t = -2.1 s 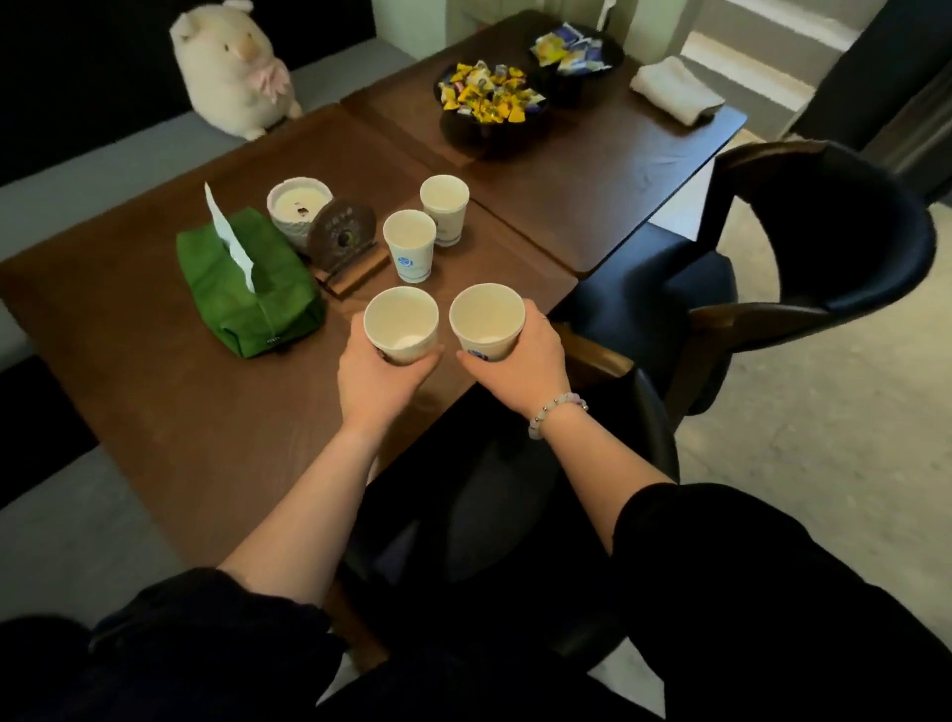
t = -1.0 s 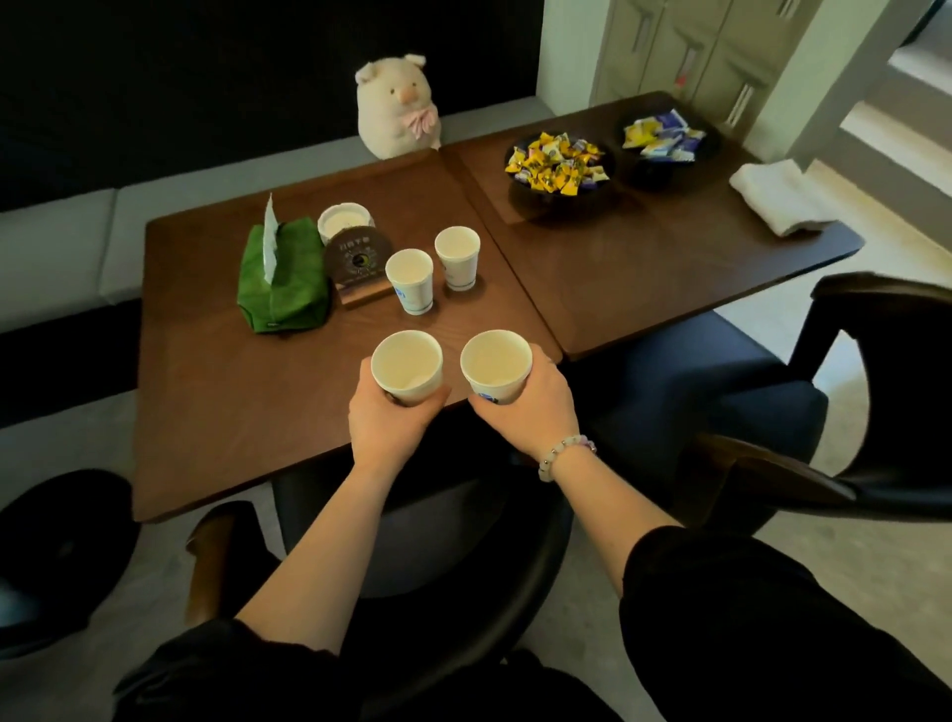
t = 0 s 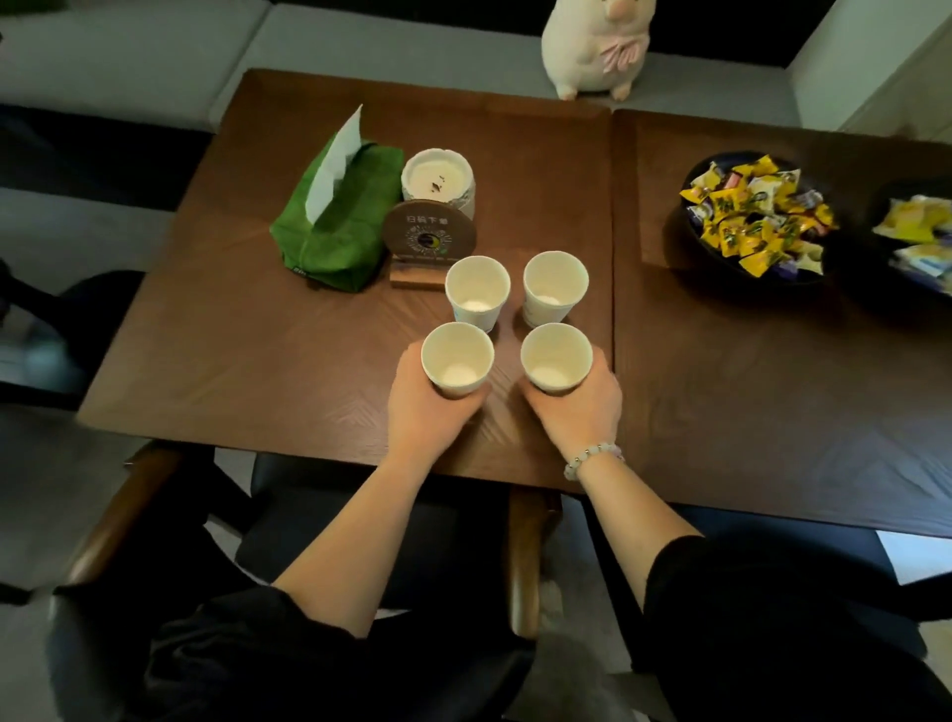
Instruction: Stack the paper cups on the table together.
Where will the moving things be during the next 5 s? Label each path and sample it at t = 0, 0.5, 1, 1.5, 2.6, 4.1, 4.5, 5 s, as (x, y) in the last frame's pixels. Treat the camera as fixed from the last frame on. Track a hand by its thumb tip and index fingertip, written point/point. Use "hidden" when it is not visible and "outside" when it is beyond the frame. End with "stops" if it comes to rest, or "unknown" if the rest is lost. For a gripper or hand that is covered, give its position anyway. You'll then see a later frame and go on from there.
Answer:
white paper cup: (457, 360) (479, 360) (485, 369) stops
white paper cup: (556, 360) (595, 331) (578, 344) stops
white paper cup: (478, 290) (478, 290) (478, 290) (478, 290) (469, 273) (490, 356) stops
white paper cup: (553, 287) (553, 287) (553, 287) (553, 287) (553, 287) (553, 287) (562, 289) (556, 204)
left hand: (491, 384)/(445, 340) (520, 380)/(470, 335) (450, 416)/(431, 354) (518, 297)/(464, 237) (502, 297)/(469, 215) (528, 306)/(573, 227) (541, 312)/(569, 257) (559, 243)/(557, 145)
right hand: (519, 376)/(572, 341) (532, 362)/(571, 327) (577, 397)/(595, 347) (578, 287)/(601, 252) (537, 360)/(541, 328) (536, 367)/(541, 328) (534, 372)/(539, 330) (533, 366)/(541, 319)

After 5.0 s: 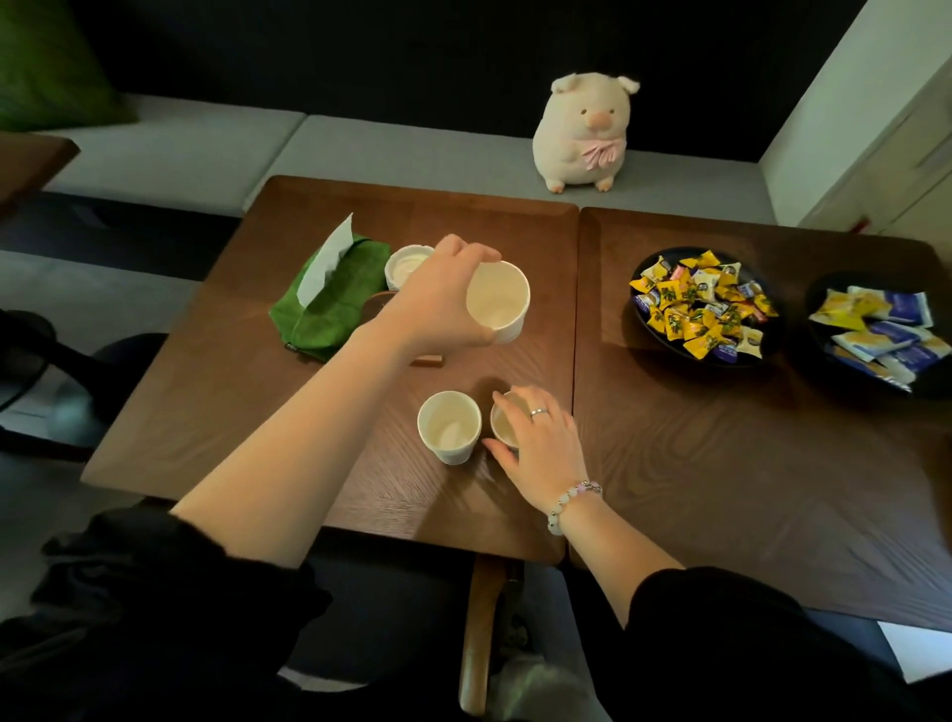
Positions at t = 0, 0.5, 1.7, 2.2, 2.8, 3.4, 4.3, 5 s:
white paper cup: (451, 439) (451, 439) (457, 434) (438, 386) (513, 421) hidden hidden hidden
white paper cup: (504, 423) (504, 423) (520, 444) (507, 436) (519, 442) (522, 438) (551, 441) (877, 674)
white paper cup: (449, 423) (449, 423) (454, 420) (434, 367) (512, 398) (519, 414) (546, 414) (900, 618)
white paper cup: (498, 301) (522, 382) (522, 425) (509, 421) hidden hidden hidden hidden
left hand: (498, 334)/(497, 254) (529, 418)/(523, 340) (472, 461)/(428, 375) (463, 403)/(420, 338) (533, 433)/(498, 346) (541, 445)/(504, 373) (570, 445)/(527, 371) (787, 659)/(776, 547)
right hand: (487, 438)/(497, 395) (532, 437)/(564, 388) (499, 468)/(540, 383) (490, 449)/(523, 389) (487, 444)/(520, 393) (487, 446)/(516, 400) (527, 448)/(547, 403) (825, 646)/(914, 602)

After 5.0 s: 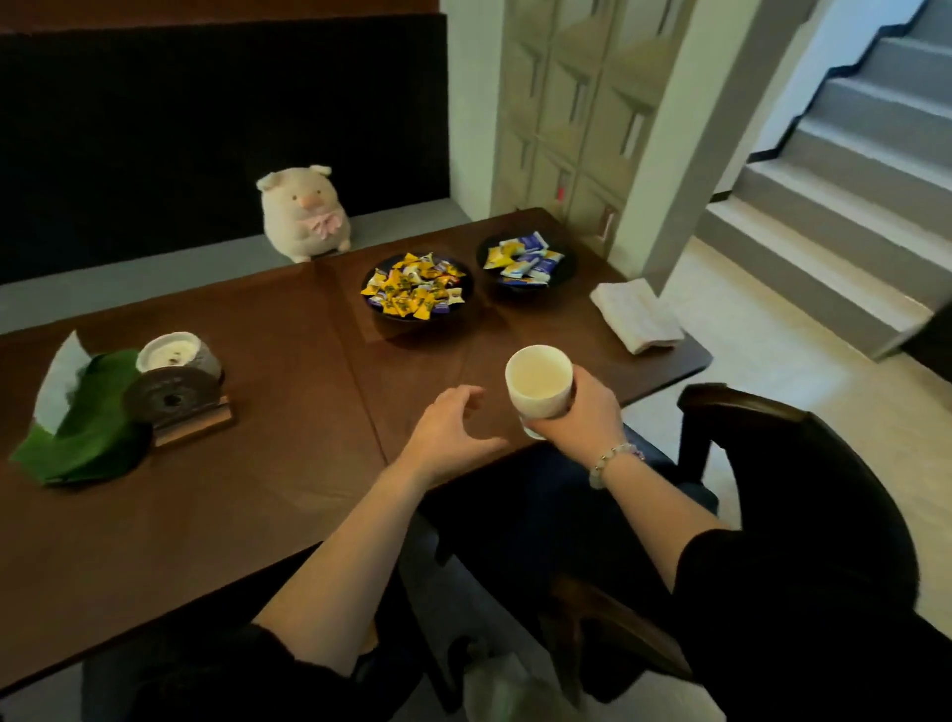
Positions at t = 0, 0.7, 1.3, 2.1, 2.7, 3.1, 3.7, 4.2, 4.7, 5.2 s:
white paper cup: (540, 412) (715, 382) (676, 280) (569, 316) stops
white paper cup: (538, 380) (753, 339) (706, 238) (582, 280) stops
black chair with wooden armrests: (669, 529) (669, 529) (669, 529) (669, 529) (669, 529) (698, 524) (681, 527) (659, 517) (630, 523) (624, 505)
left hand: (508, 440)/(483, 387) (627, 396)/(613, 391) (644, 336)/(626, 328) (556, 362)/(540, 354) (574, 381)/(548, 365) (624, 589)/(557, 587) (628, 609)/(537, 615) (562, 555)/(481, 547) (506, 505)/(447, 508) (505, 497)/(445, 511)
right hand: (519, 418)/(549, 372) (703, 373)/(743, 340) (678, 273)/(694, 244) (568, 310)/(582, 284) (604, 361)/(594, 337) (704, 622)/(703, 620) (622, 622)/(643, 645) (578, 570)/(599, 598) (513, 534)/(533, 564) (512, 541)/(535, 567)

